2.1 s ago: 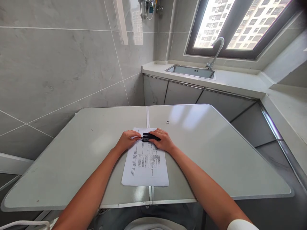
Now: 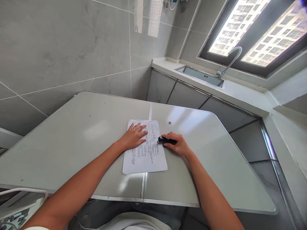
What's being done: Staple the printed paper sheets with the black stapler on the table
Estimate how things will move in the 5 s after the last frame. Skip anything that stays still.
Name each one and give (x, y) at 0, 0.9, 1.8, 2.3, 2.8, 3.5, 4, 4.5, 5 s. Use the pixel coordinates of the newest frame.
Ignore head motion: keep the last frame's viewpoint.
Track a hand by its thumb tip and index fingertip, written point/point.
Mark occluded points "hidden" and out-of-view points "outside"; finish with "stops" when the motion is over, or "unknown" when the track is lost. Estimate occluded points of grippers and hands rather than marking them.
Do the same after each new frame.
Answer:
black stapler: (167, 141) (161, 139) (160, 139) (159, 139) (174, 131) (152, 142) (173, 149) stops
printed paper sheets: (144, 148) (144, 148) (144, 148) (144, 148) (144, 148) (152, 154) (170, 157) stops
left hand: (146, 141)/(148, 134) (148, 152)/(156, 148) (147, 153)/(156, 148) (147, 153)/(155, 148) (147, 153)/(155, 144) (124, 116)/(122, 124) (122, 115)/(119, 125) (112, 112)/(114, 114) (112, 112)/(115, 113)
right hand: (164, 144)/(161, 136) (163, 140)/(157, 136) (162, 140)/(156, 136) (163, 143)/(154, 137) (176, 135)/(177, 133) (157, 148)/(158, 147) (182, 146)/(181, 140) (185, 132)/(188, 136) (185, 133)/(191, 137)

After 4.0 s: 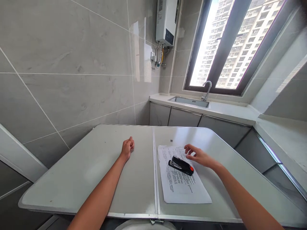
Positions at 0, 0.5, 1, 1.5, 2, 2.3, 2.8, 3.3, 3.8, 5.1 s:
black stapler: (181, 165) (181, 165) (181, 165) (181, 165) (181, 165) (181, 165) (172, 166) (164, 169) (138, 163) (141, 166)
printed paper sheets: (180, 175) (180, 175) (180, 175) (180, 175) (180, 175) (180, 175) (174, 180) (167, 184) (137, 175) (137, 177)
left hand: (133, 136)/(131, 145) (125, 135)/(127, 137) (125, 135)/(127, 136) (123, 134)/(127, 135) (124, 136)/(123, 133) (122, 136)/(124, 133) (123, 136)/(125, 134) (119, 136)/(121, 135) (119, 134)/(120, 135) (120, 135)/(117, 143)
right hand: (186, 158)/(184, 153) (188, 148)/(192, 151) (188, 148)/(194, 151) (188, 148)/(194, 151) (188, 149)/(193, 153) (192, 154)/(186, 156) (176, 172)/(165, 162) (165, 175)/(159, 170) (137, 165)/(135, 162) (130, 136)/(132, 134)

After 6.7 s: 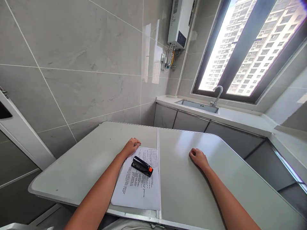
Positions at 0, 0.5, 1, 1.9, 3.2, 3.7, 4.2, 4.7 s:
black stapler: (142, 166) (142, 166) (142, 166) (142, 166) (156, 162) (160, 153) stops
printed paper sheets: (139, 178) (139, 178) (139, 178) (145, 176) (156, 175) stops
left hand: (140, 144)/(142, 144) (143, 146)/(144, 148) (142, 145)/(144, 145) (143, 146)/(145, 147) (148, 157)/(149, 157) (150, 160)/(151, 153) (152, 157)/(152, 155) (152, 157)/(151, 155)
right hand: (192, 152)/(192, 155) (166, 156)/(166, 156) (155, 163)/(154, 162) (162, 163)/(158, 162) (158, 170)/(157, 161) (162, 155)/(161, 149) (169, 147)/(166, 152) (172, 150)/(172, 158)

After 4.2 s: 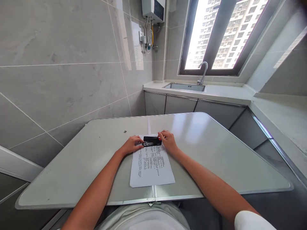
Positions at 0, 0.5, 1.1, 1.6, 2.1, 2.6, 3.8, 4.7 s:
black stapler: (152, 141) (152, 141) (151, 141) (148, 140) (148, 140) (150, 147) stops
left hand: (144, 146)/(144, 143) (144, 146)/(144, 144) (144, 146)/(143, 144) (135, 131)/(143, 135) (138, 137)/(141, 137) (133, 130)/(136, 129) (129, 132)/(129, 132) (126, 137)/(129, 135)
right hand: (158, 133)/(157, 138) (162, 135)/(163, 142) (154, 143)/(153, 138) (156, 143)/(149, 143) (155, 144)/(148, 145) (152, 150)/(152, 144) (163, 131)/(162, 133) (170, 136)/(167, 137)

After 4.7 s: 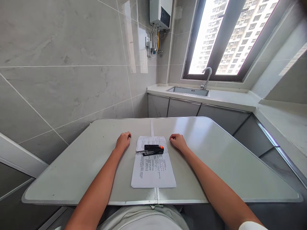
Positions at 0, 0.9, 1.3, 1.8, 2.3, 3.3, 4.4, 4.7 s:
black stapler: (153, 150) (153, 150) (153, 150) (155, 144) stops
left hand: (129, 138)/(132, 137) (141, 137)/(139, 137) (140, 135)/(140, 137) (144, 141)/(143, 139) (147, 147)/(147, 145) stops
right hand: (173, 139)/(170, 140) (173, 140)/(168, 139) (160, 141)/(158, 142) (156, 147)/(153, 140) stops

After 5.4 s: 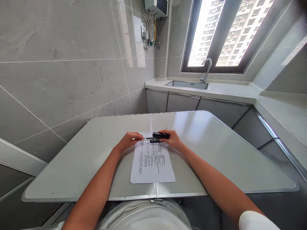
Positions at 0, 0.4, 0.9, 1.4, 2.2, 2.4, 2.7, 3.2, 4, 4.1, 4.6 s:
black stapler: (160, 137) (157, 140) (174, 134) (169, 142) (167, 144) (166, 144) (166, 144) (164, 146) (172, 132) (168, 131) (156, 148)
left hand: (143, 140)/(145, 140) (149, 142)/(149, 143) (152, 149)/(153, 139) (156, 151)/(159, 145) (155, 156)/(163, 152) (155, 156)/(163, 152) (154, 156)/(162, 152) (154, 157)/(162, 153) (154, 152)/(160, 145) (151, 143)/(155, 140) (138, 131)/(141, 132)
right hand: (159, 140)/(158, 134) (156, 144)/(155, 137) (173, 137)/(172, 132) (169, 148)/(164, 142) (164, 147)/(159, 143) (164, 147)/(159, 143) (164, 147)/(159, 144) (165, 148)/(162, 148) (174, 136)/(175, 135) (169, 135)/(171, 134) (160, 152)/(159, 149)

